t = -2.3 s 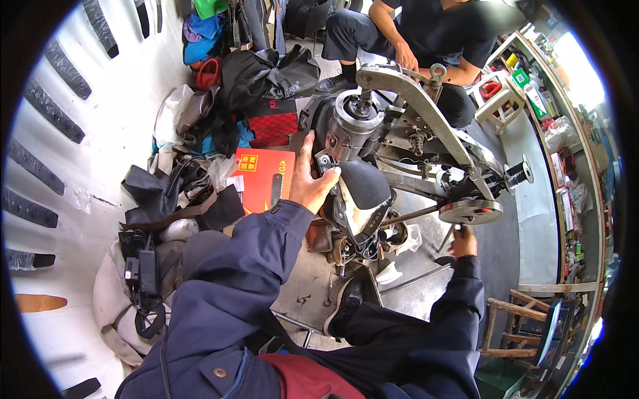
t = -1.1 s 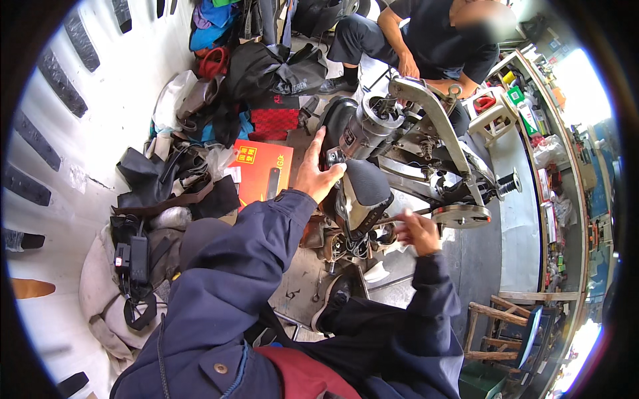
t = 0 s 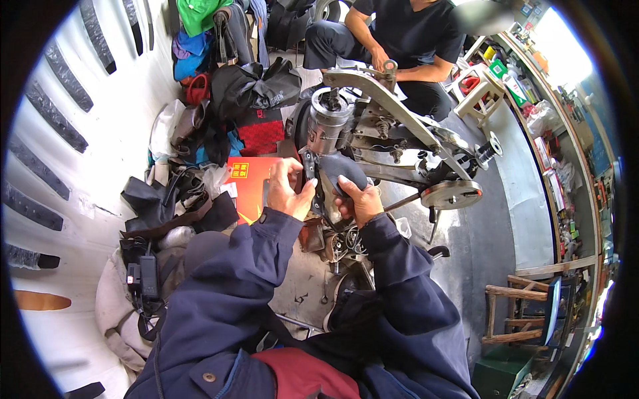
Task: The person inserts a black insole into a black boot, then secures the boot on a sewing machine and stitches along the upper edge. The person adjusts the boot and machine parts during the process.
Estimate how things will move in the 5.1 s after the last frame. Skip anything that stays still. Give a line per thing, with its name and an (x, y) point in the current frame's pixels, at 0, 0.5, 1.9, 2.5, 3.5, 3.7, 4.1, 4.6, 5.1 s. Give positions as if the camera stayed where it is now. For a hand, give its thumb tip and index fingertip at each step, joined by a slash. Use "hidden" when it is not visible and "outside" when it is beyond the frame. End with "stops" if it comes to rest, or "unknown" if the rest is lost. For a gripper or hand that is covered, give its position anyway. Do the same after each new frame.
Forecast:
left hand: (312, 181)/(301, 166) (315, 190)/(317, 178) (337, 174)/(340, 183) (338, 181)/(339, 191) (332, 184)/(335, 182) (336, 183)/(339, 187) (337, 184)/(337, 194) (336, 185)/(332, 199) (335, 182)/(331, 196)
right hand: (343, 177)/(339, 190) (343, 172)/(333, 191) (350, 186)/(340, 202) (348, 158)/(357, 149) (345, 157)/(359, 156) (382, 185)/(383, 173) (428, 213)/(431, 216) (445, 202)/(444, 208) (424, 214)/(426, 218)

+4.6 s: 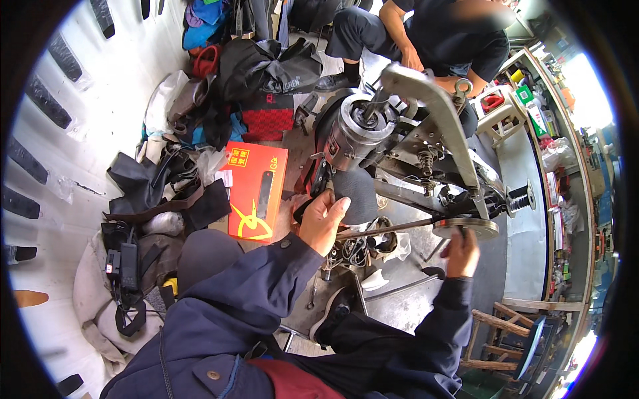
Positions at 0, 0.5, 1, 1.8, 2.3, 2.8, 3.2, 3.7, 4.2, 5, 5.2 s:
left hand: (346, 197)/(339, 212) (346, 195)/(339, 209) (346, 192)/(339, 207) (346, 192)/(338, 205) (345, 189)/(337, 203) (342, 187)/(335, 201) (344, 186)/(335, 201) (347, 185)/(336, 201) (344, 184)/(337, 197) stops
right hand: (456, 231)/(453, 237) (430, 237)/(430, 241) (449, 239)/(448, 244) (432, 234)/(431, 236) (449, 241)/(450, 240) (483, 235)/(480, 241) (464, 230)/(461, 232) (440, 240)/(441, 240) (484, 235)/(482, 239) (465, 239)/(464, 241) (430, 239)/(430, 242)

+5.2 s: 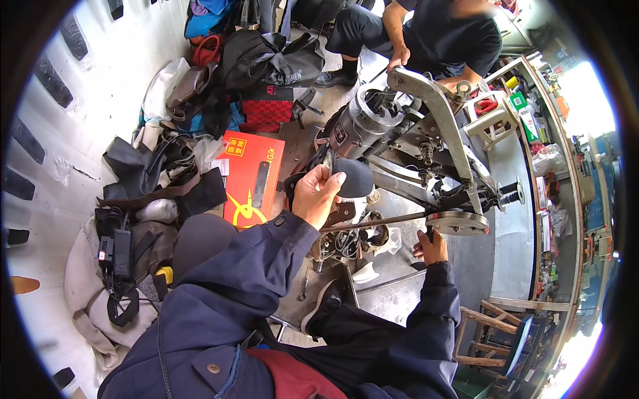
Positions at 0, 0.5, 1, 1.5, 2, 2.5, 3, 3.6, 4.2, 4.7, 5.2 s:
right hand: (421, 233)/(421, 236) (461, 236)/(459, 238) (478, 228)/(474, 233) (434, 226)/(431, 229) (426, 235)/(427, 235) (467, 235)/(464, 239) (470, 228)/(466, 232) (433, 227)/(431, 232) (423, 232)/(423, 237) (436, 238)/(436, 244) (473, 232)/(469, 238)

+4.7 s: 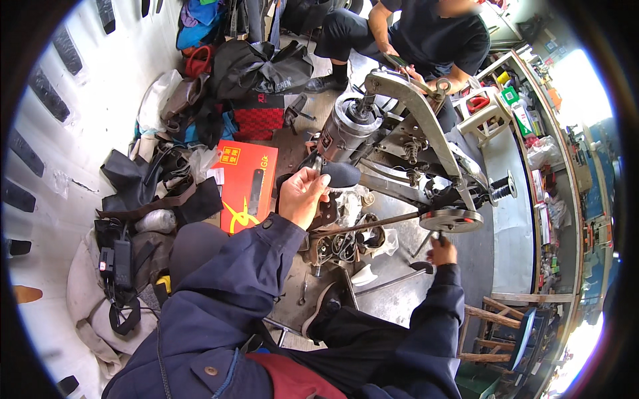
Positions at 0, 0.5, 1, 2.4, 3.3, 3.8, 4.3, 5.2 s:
black boot with dark insole piece: (335, 176) (335, 175) (336, 175) (335, 174) (336, 175) (334, 189) (315, 205) (310, 189)
left hand: (326, 176)/(323, 179) (326, 175)/(323, 177) (325, 175)/(322, 176) (325, 170)/(320, 175) (327, 170)/(321, 177) (326, 169)/(321, 175) (301, 162)/(304, 165) (305, 148)/(318, 140)
right hand: (432, 237)/(432, 243) (469, 229)/(465, 235) (453, 225)/(448, 229) (470, 227)/(465, 232) (401, 221)/(402, 223) (349, 182)/(355, 163) (341, 180)/(347, 159) (347, 164)/(349, 174)

